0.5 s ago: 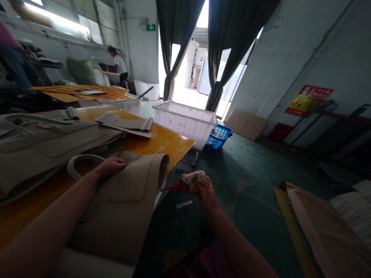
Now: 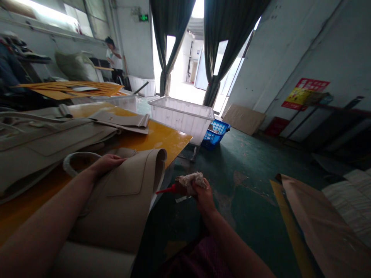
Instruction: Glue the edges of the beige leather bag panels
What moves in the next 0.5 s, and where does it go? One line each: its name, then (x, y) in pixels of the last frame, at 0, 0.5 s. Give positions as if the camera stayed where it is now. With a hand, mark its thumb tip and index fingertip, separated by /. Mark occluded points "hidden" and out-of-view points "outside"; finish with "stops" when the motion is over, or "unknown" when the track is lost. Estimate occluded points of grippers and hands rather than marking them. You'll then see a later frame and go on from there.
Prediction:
rag-wrapped glue bottle with red nozzle: (187, 185) (185, 204)
right hand: (191, 180)/(196, 179) (190, 199)/(195, 195)

